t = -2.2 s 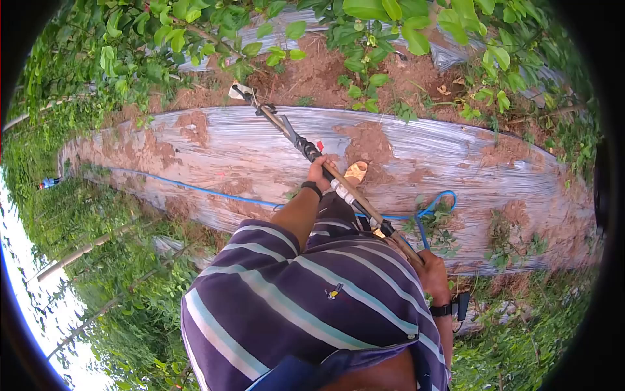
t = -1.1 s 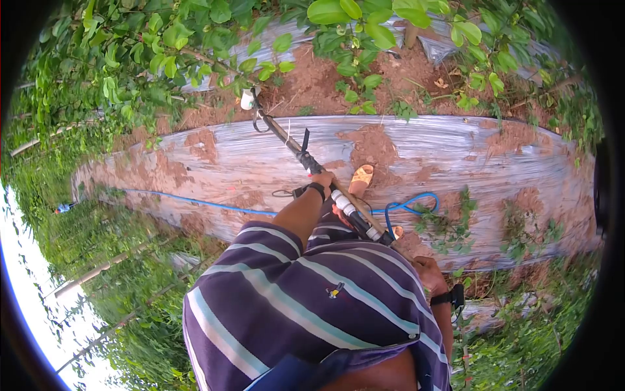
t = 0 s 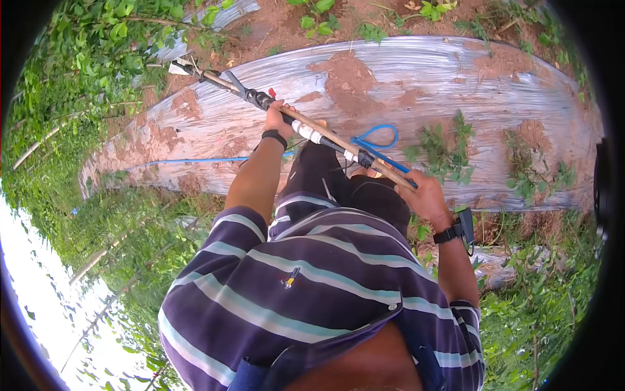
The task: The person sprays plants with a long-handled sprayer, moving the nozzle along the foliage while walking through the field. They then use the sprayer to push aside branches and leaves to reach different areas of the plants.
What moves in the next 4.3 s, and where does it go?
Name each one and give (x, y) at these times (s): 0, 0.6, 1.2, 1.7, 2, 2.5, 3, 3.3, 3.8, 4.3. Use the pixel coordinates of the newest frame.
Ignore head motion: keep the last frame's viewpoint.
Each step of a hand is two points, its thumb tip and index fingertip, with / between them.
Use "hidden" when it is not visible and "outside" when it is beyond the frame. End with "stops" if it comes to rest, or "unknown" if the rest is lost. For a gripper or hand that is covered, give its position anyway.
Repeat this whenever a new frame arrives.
long-handled sprayer with blue hose: (281, 111) (277, 95) (272, 94) (255, 97) (257, 100) (260, 104) (247, 98) (226, 97) (183, 88) (180, 87)
left hand: (282, 101)/(283, 104) (282, 93)/(284, 97) (278, 97)/(278, 100) (274, 97)/(274, 100) (276, 100)/(276, 102) (279, 108)/(274, 109) (272, 103)/(273, 106) (249, 95)/(252, 97) (201, 85)/(204, 87) (200, 82)/(202, 85)
right hand: (398, 190)/(404, 180) (374, 176)/(386, 173) (348, 181)/(359, 178) (340, 190)/(351, 184) (340, 190)/(349, 189) (346, 190)/(347, 201) (348, 184)/(353, 192) (331, 163)/(343, 162) (228, 103)/(241, 99) (210, 100)/(222, 96)

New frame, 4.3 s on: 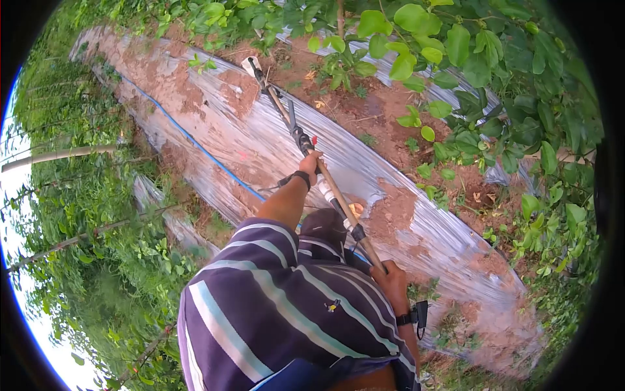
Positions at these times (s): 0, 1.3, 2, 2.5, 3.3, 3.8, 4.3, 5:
long-handled sprayer with blue hose: (312, 154) (230, 170) (224, 148) (222, 147) (226, 153) (215, 161) stops
left hand: (322, 153)/(319, 156) (258, 167)/(259, 170) (247, 159)/(248, 159) (241, 155)/(242, 154) (246, 158)/(249, 163) (210, 160)/(213, 162) (199, 171)/(203, 173) (211, 174)/(215, 176)
right hand: (375, 269)/(382, 268) (250, 302)/(260, 307) (242, 274)/(240, 283) (251, 271)/(249, 279) (241, 278)/(247, 280) (252, 278)/(260, 279) (262, 280)/(266, 279) (253, 280)/(260, 280)

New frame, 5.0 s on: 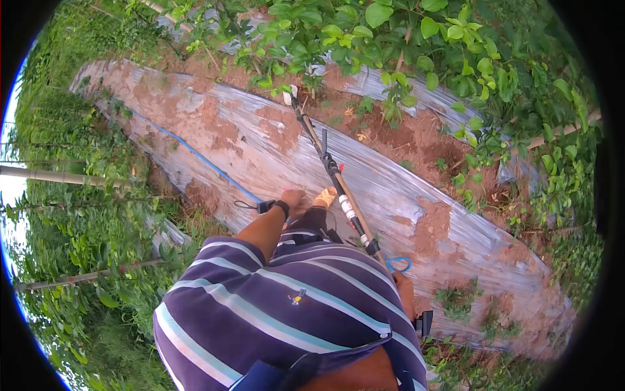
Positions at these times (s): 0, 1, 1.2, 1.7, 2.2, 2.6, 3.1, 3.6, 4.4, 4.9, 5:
long-handled sprayer with blue hose: (335, 173) (329, 158) (330, 161) (315, 172) (269, 120) (256, 99) (251, 96) (234, 92) (214, 88) (217, 92) (218, 93)
left hand: (304, 192)/(305, 195) (342, 174)/(339, 177) (339, 177)/(332, 178) (330, 181)/(328, 181) (282, 123)/(282, 127) (269, 102)/(270, 107) (264, 103)/(265, 106) (252, 100)/(253, 102) (223, 90)/(229, 93) (231, 99)/(234, 102) (233, 101)/(235, 104)
right hand: (387, 279)/(391, 278) (386, 269)/(381, 272) (387, 281)/(380, 281) (386, 284)/(389, 283) (339, 204)/(343, 202) (315, 163)/(321, 162) (298, 154)/(303, 154) (255, 139)/(262, 141) (202, 132)/(204, 137) (210, 150)/(209, 156) (212, 151)/(211, 158)

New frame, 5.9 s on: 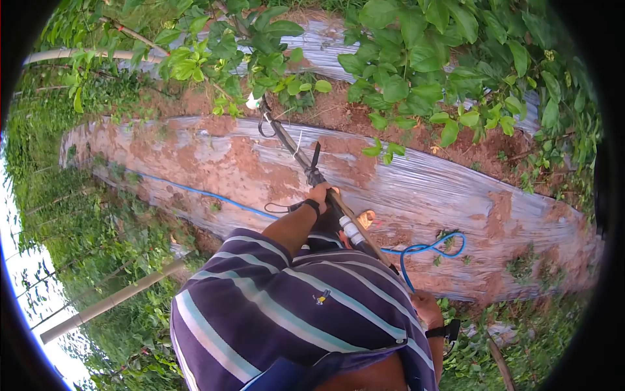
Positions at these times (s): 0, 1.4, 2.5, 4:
long-handled sprayer with blue hose: (320, 185) (324, 191) (327, 191) (330, 192)
left hand: (330, 184)/(331, 186) (336, 187)/(338, 193) (339, 188)/(340, 193) (344, 194)/(345, 195)

